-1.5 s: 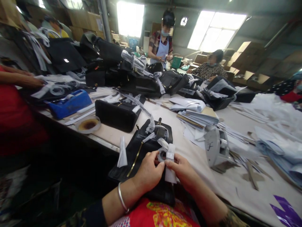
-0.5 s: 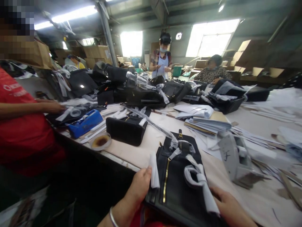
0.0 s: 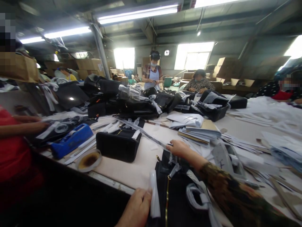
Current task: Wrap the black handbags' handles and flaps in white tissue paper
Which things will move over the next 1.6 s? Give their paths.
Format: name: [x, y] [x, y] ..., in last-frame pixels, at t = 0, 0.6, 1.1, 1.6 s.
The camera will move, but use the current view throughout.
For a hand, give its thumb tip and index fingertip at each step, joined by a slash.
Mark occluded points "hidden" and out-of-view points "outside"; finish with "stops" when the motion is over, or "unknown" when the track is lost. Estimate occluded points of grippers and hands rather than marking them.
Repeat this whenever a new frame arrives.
plastic-wrapped black strap: [147, 135] [152, 137] [165, 120] [126, 116]
left hand: [151, 187]/[152, 201] [162, 136]/[163, 144] [161, 94]/[161, 97] [128, 90]/[128, 97]
right hand: [166, 146]/[169, 147] [166, 152]/[164, 149] [170, 147]/[170, 149] [168, 144]/[164, 136]

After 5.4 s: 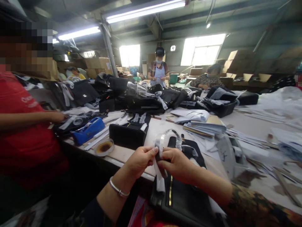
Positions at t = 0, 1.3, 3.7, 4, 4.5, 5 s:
plastic-wrapped black strap: [163, 140] [168, 142] [171, 139] [170, 145] stops
right hand: [161, 160]/[162, 166] [169, 165]/[170, 168] [172, 154]/[177, 160] [170, 161]/[174, 166] [171, 164]/[174, 173] [170, 162]/[175, 167]

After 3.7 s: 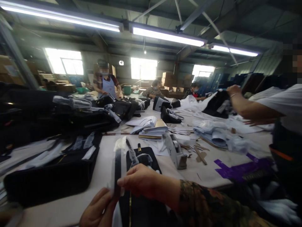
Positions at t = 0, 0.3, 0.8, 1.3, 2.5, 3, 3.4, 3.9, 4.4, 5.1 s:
plastic-wrapped black strap: [119, 161] [118, 170] [119, 167] [120, 167] [121, 177] [125, 175] [124, 183] [129, 177] [127, 181] [131, 175]
left hand: [124, 198]/[120, 196] [121, 196]/[124, 198] [119, 191]/[121, 194] [119, 194]/[122, 199] [124, 201]/[130, 196] [119, 189]/[118, 195] [127, 197]/[132, 194] [127, 180]/[128, 191] [127, 187]/[131, 189] [129, 180]/[128, 192]
right hand: [119, 182]/[128, 185] [120, 190]/[125, 194] [120, 195]/[127, 202] [119, 192]/[126, 194] [122, 188]/[128, 191] [129, 201]/[126, 201] [126, 179]/[133, 185] [129, 191]/[129, 192] [129, 170]/[134, 178] [131, 185]/[133, 190]

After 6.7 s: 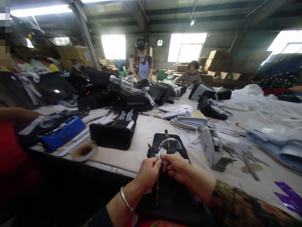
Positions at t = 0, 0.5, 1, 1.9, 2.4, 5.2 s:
plastic-wrapped black strap: [162, 158] [162, 162] [163, 160] [161, 164] [158, 165] hidden
folded white tissue paper: [149, 190] [147, 177] [154, 177] [157, 172] [155, 172] hidden
left hand: [162, 160]/[159, 170] [147, 166]/[143, 175] [159, 174]/[153, 173] [160, 166]/[162, 175] [160, 163]/[163, 173] unknown
right hand: [161, 154]/[166, 159] [161, 159]/[166, 162] [161, 163]/[166, 165] [158, 167]/[162, 173] [158, 167]/[161, 176] [246, 161]/[241, 151]

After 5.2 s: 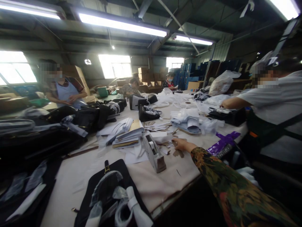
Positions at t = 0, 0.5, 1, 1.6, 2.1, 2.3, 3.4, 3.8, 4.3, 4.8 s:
brown cardboard strip: [177, 150] [177, 150] [170, 158] outside outside outside outside outside outside outside
right hand: [177, 148]/[172, 142] [185, 145]/[184, 144] [174, 164]/[175, 170] outside outside outside outside outside outside outside

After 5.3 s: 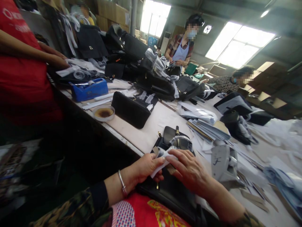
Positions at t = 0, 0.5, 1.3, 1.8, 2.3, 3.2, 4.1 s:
folded white tissue paper: [161, 163] [162, 171] [161, 169] [161, 167] [161, 171] [167, 164] [162, 167]
left hand: [167, 157]/[164, 162] [170, 160]/[166, 168] [170, 159]/[166, 166] [169, 159]/[167, 167] [170, 161]/[168, 171] [172, 165]/[169, 174] [171, 168]/[170, 176]
right hand: [174, 167]/[166, 160] [169, 163]/[163, 159] [173, 166]/[169, 168] [173, 163]/[171, 165] [171, 161]/[172, 166] [169, 167]/[163, 157] [163, 163]/[168, 168]

